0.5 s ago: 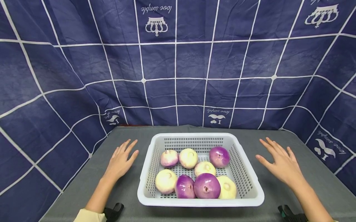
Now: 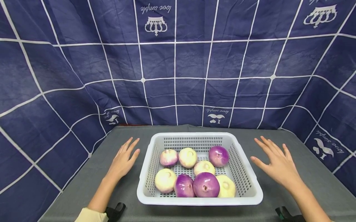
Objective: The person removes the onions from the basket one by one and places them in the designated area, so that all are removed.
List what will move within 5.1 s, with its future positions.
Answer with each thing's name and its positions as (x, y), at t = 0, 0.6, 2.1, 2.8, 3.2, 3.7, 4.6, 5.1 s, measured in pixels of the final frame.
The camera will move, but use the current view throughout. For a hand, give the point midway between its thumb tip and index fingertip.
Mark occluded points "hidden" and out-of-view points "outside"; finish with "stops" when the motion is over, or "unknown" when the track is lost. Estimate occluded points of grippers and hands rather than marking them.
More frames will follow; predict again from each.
left hand: (135, 146) (139, 146) (148, 147) (150, 150) (151, 151) stops
right hand: (254, 150) (245, 153) (220, 164) (207, 173) (201, 179) (200, 186) stops

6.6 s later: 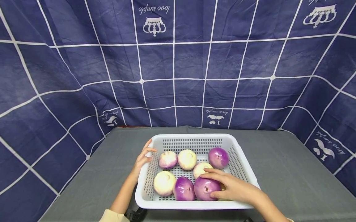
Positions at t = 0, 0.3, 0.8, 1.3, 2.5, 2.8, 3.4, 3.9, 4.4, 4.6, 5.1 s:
large purple onion: (207, 187) (209, 188) (212, 185) (219, 176) (241, 159) (245, 156) (251, 145) (256, 142) (262, 141) (263, 144) (260, 151)
right hand: (204, 189) (206, 187) (210, 184) (218, 175) (244, 158) (248, 154) (255, 144) (262, 141) (269, 141) (269, 142) (265, 150)

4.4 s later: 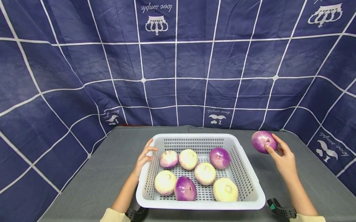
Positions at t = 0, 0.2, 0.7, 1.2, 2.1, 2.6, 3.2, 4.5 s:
large purple onion: (264, 142) (265, 144) (262, 152) (261, 156) (263, 159) stops
right hand: (271, 142) (272, 143) (267, 150) (266, 154) (267, 153) (268, 153) (273, 147) (262, 141)

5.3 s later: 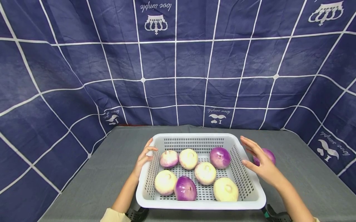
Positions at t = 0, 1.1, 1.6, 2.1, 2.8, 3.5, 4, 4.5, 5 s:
pale yellow onion: (226, 190) (226, 190) (226, 190) (226, 190) (225, 190) (223, 188) (223, 182) (230, 171) (238, 165)
right hand: (242, 151) (219, 175) (215, 184) (215, 186) (216, 192) (216, 190) (217, 183) (226, 175) (236, 168)

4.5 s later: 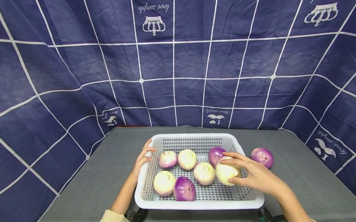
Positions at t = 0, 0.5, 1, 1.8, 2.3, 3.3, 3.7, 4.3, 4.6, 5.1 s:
pale yellow onion: (228, 171) (236, 165) (250, 152) (269, 142) (280, 144) (281, 156) (276, 156) (273, 157) stops
right hand: (224, 175) (234, 167) (250, 155) (272, 139) (286, 142) (288, 155) (282, 156) (278, 156) (279, 155) (280, 147)

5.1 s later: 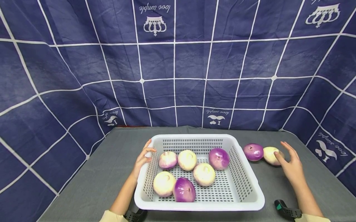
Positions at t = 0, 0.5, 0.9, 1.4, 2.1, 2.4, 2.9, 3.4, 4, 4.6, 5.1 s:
right hand: (281, 148) (279, 139) (269, 137) (245, 145) (219, 163) (210, 168) (200, 173) (186, 180) (178, 182) (178, 187) (178, 188)

